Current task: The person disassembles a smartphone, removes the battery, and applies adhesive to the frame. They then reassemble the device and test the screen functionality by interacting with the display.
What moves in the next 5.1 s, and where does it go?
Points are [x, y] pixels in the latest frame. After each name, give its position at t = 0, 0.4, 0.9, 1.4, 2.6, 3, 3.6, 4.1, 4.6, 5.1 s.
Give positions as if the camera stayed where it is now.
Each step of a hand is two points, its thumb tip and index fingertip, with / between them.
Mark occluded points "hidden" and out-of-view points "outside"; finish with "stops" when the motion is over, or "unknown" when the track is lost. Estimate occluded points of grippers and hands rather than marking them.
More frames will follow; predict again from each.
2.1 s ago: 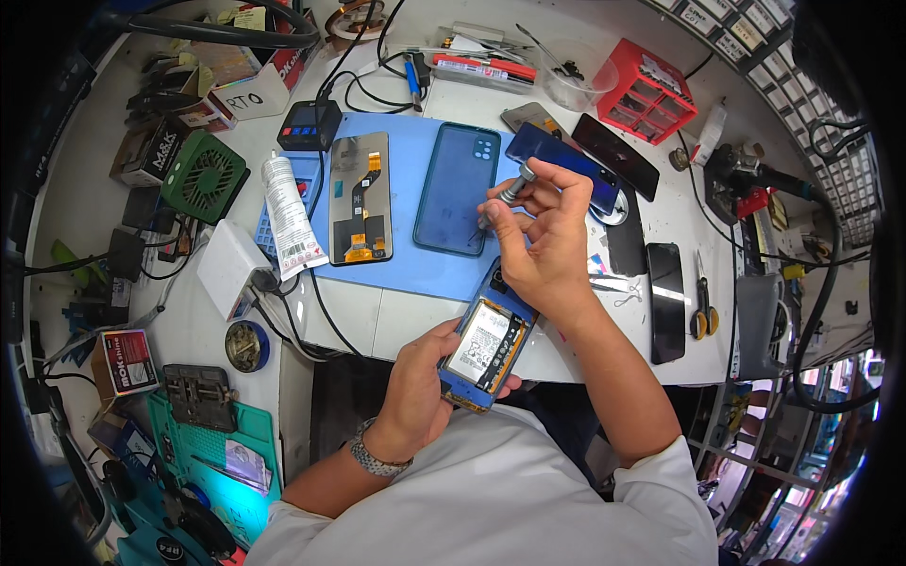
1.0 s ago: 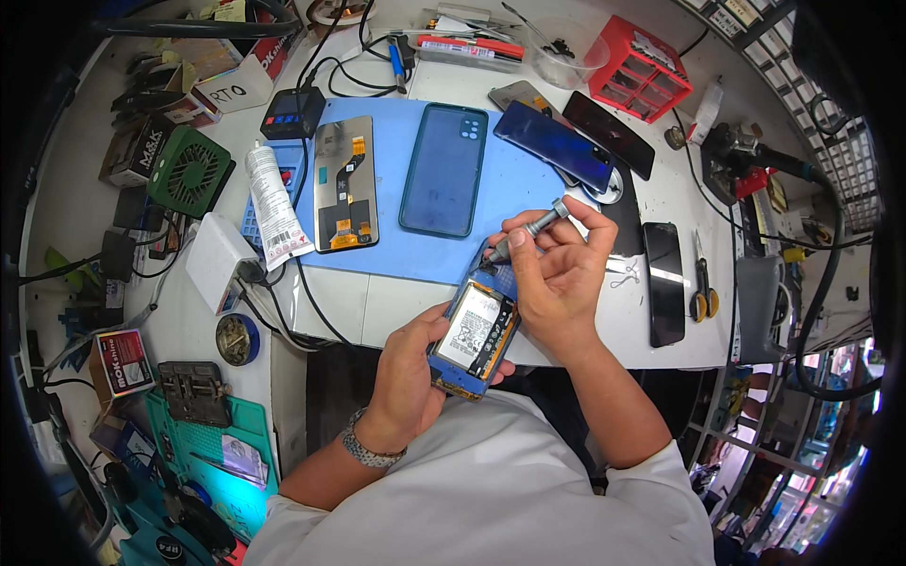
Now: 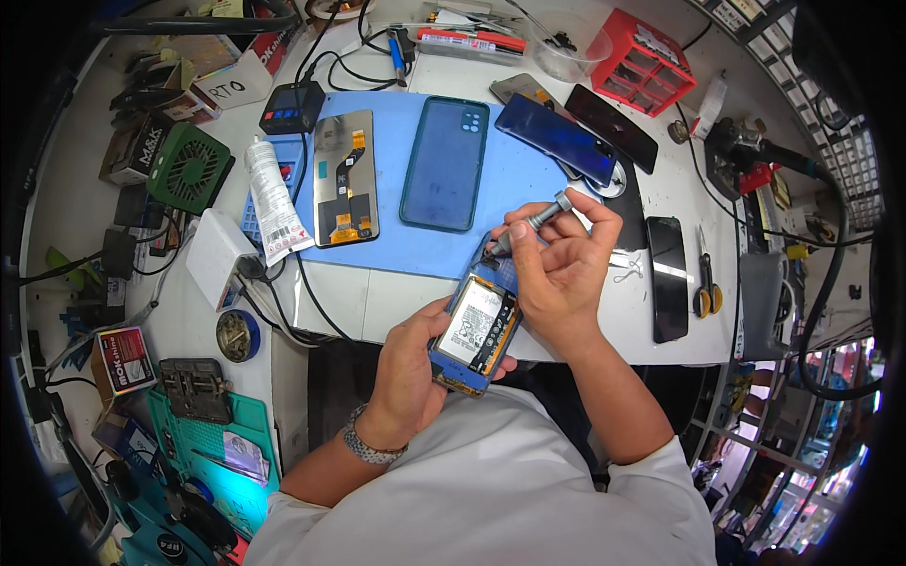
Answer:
opened blue smartphone with exposed battery: [480, 316] [480, 315] [479, 315] [478, 312] [452, 320] [446, 324] [445, 317] [469, 312] [477, 309] [362, 308]
silver precision screwdriver: [532, 224] [536, 224] [535, 230] [520, 250] hidden hidden hidden hidden [612, 177] [651, 202]
left hand: [442, 311]/[485, 300] [443, 311]/[487, 302] [443, 311]/[486, 300] [442, 310]/[486, 297] [410, 298]/[449, 285] [416, 298]/[453, 285] [419, 301]/[456, 279] [433, 300]/[477, 283] [432, 316]/[477, 283] [319, 339]/[351, 278]
right hand: [516, 232]/[561, 194] [516, 232]/[564, 195] [511, 243]/[564, 202] [498, 267]/[525, 242] [464, 269]/[482, 243] [459, 267]/[493, 247] [485, 251]/[502, 237] [497, 254]/[515, 237] [590, 190]/[650, 151] [563, 127]/[572, 111]

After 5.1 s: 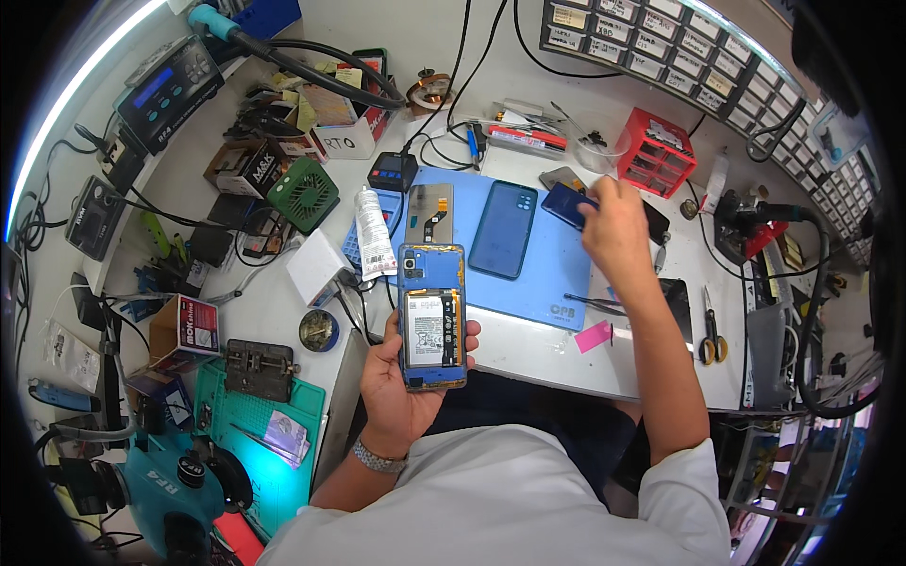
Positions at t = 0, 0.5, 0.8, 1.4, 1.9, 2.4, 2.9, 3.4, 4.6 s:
opened blue smartphone with exposed battery: [433, 317] [382, 322] [409, 320] [495, 351] [513, 358] [509, 360] [508, 359] [515, 360] [504, 366]
silver precision screwdriver: [642, 252] [670, 269] [670, 269] [683, 252] [691, 242] [575, 266] [545, 266] [526, 257] hidden
white and red adhesive tube: [372, 233] [360, 224] [460, 164] [566, 262] stops
left hand: [396, 333]/[428, 295] [337, 340]/[384, 301] [367, 333]/[403, 300] [461, 349]/[509, 341] [481, 350]/[527, 350] [479, 351]/[527, 355] [480, 351]/[528, 356] [484, 354]/[533, 358] [475, 353]/[523, 361]
right hand: [588, 207]/[595, 194] [381, 241]/[361, 228] [474, 202]/[467, 173] [642, 251]/[647, 246] [682, 240]/[701, 230] [552, 278]/[580, 251] [536, 281]/[547, 256] [529, 277]/[539, 258] [519, 294]/[518, 260]

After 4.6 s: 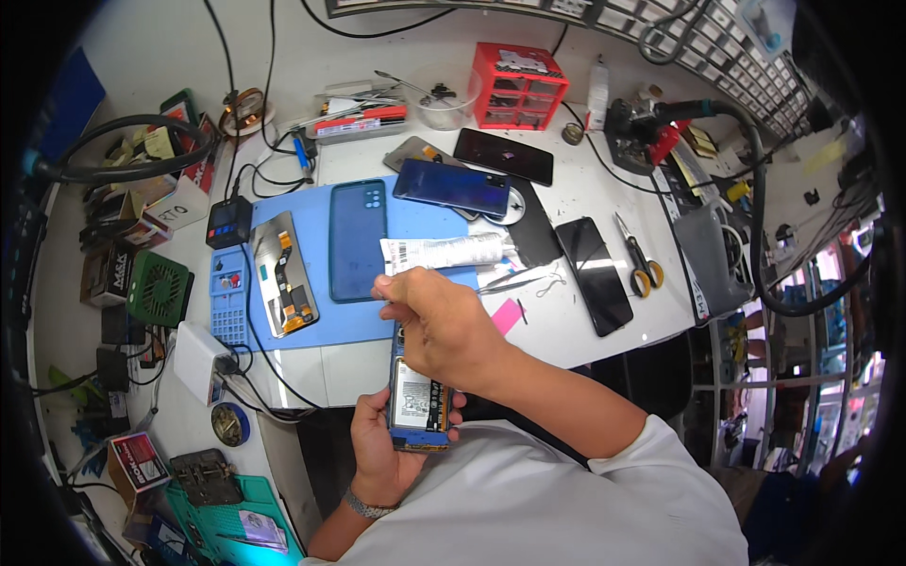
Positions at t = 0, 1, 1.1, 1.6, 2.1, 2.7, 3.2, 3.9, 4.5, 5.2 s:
silver precision screwdriver: hidden [541, 179] [514, 172] [376, 204] [356, 165] [343, 242] [390, 249] [451, 289] [452, 290] [471, 282]
right hand: [401, 313]/[380, 283] [510, 192]/[547, 138] [491, 191]/[516, 128] [384, 221]/[407, 213] [371, 169]/[381, 169] [373, 245]/[373, 195] [420, 235]/[453, 181] [451, 283]/[487, 249] [455, 282]/[491, 248] [468, 285]/[496, 229]

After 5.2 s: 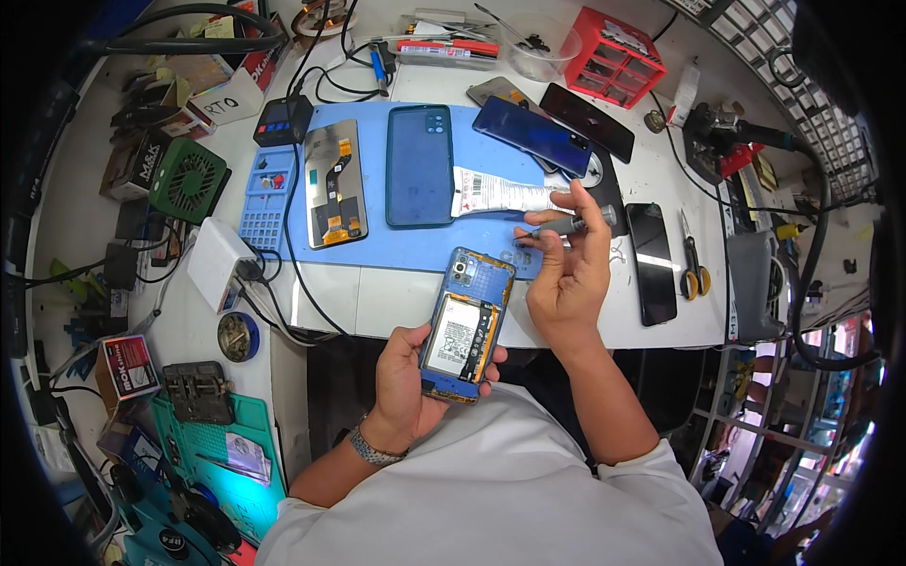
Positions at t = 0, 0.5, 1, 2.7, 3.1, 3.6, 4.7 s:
opened blue smartphone with exposed battery: [467, 327] [466, 327] hidden [448, 335] [449, 329] [456, 329] [457, 326]
silver precision screwdriver: [563, 226] [559, 233] [552, 235] hidden hidden [665, 136] [653, 103]
right hand: [533, 235]/[579, 184] [531, 241]/[584, 205] [520, 246]/[582, 203] [477, 258]/[483, 222] [489, 243]/[494, 200] [639, 149]/[681, 111] [635, 100]/[663, 95]

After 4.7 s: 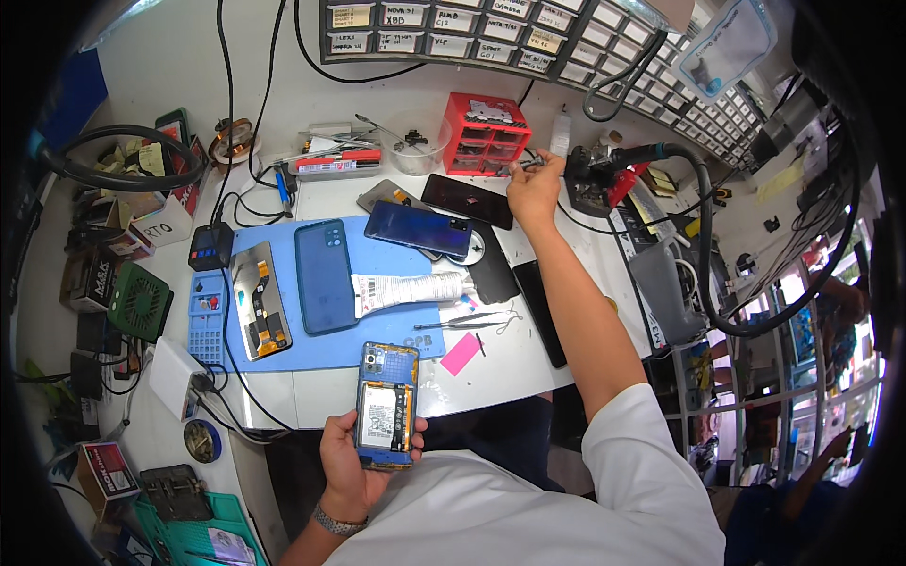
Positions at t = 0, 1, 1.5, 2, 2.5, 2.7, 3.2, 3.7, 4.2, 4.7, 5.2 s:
silver precision screwdriver: [531, 164] [448, 330] [442, 320] [439, 321] [437, 329] [437, 330] [436, 329] [405, 328] [406, 325] [408, 328] [408, 338]
right hand: [514, 166]/[540, 153] [452, 334]/[474, 294] [441, 328]/[468, 286] [440, 328]/[465, 287] [432, 344]/[461, 304] [431, 343]/[460, 303] [433, 343]/[460, 304] [414, 339]/[414, 316] [403, 338]/[411, 317] [407, 339]/[412, 316] [403, 345]/[409, 322]

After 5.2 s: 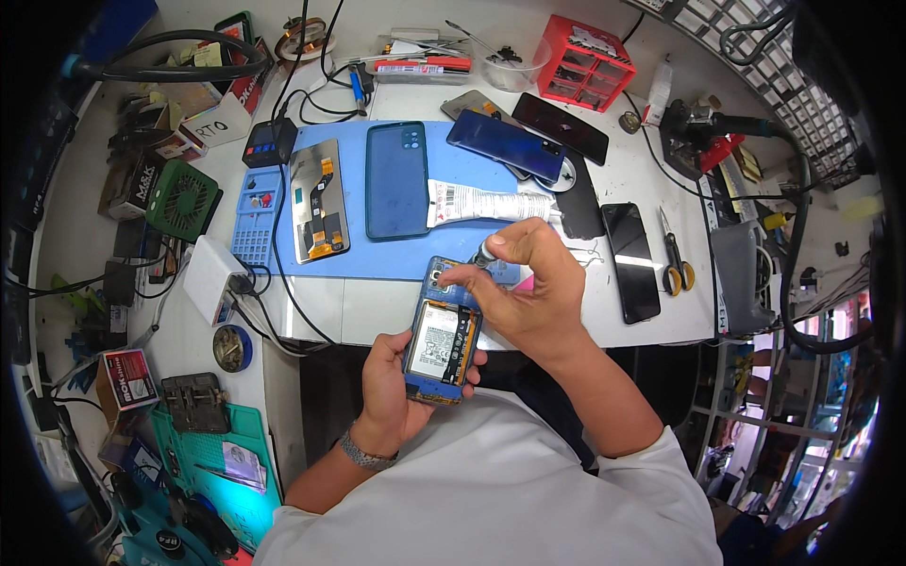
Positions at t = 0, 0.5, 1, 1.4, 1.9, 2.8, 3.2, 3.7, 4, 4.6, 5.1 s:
opened blue smartphone with exposed battery: [444, 333] [442, 332] [437, 330] [399, 322] [395, 314] [417, 309] [436, 314] [448, 319] stops
silver precision screwdriver: [484, 256] [475, 245] [513, 131] [464, 170] [471, 178] stops
white and red adhesive tube: [490, 205] [490, 205] [490, 205] [490, 205] [537, 149] [563, 255] [563, 254] [558, 248] [551, 266] [556, 254] [572, 252]
left hand: [406, 329]/[464, 322] [404, 328]/[462, 324] [395, 331]/[453, 320] [356, 333]/[415, 306] [350, 326]/[411, 295] [366, 318]/[435, 289] [383, 320]/[449, 298] [397, 323]/[458, 304] [397, 323]/[457, 303] [399, 327]/[458, 306] [390, 328]/[455, 306]
right hand: [475, 265]/[489, 238] [467, 257]/[475, 232] [503, 173]/[487, 143] [464, 205]/[481, 167] [528, 164]/[539, 159] [537, 253]/[562, 234] [539, 249]/[559, 229] [536, 241]/[551, 224] [528, 267]/[550, 234] [534, 250]/[549, 231] [548, 244]/[568, 227]

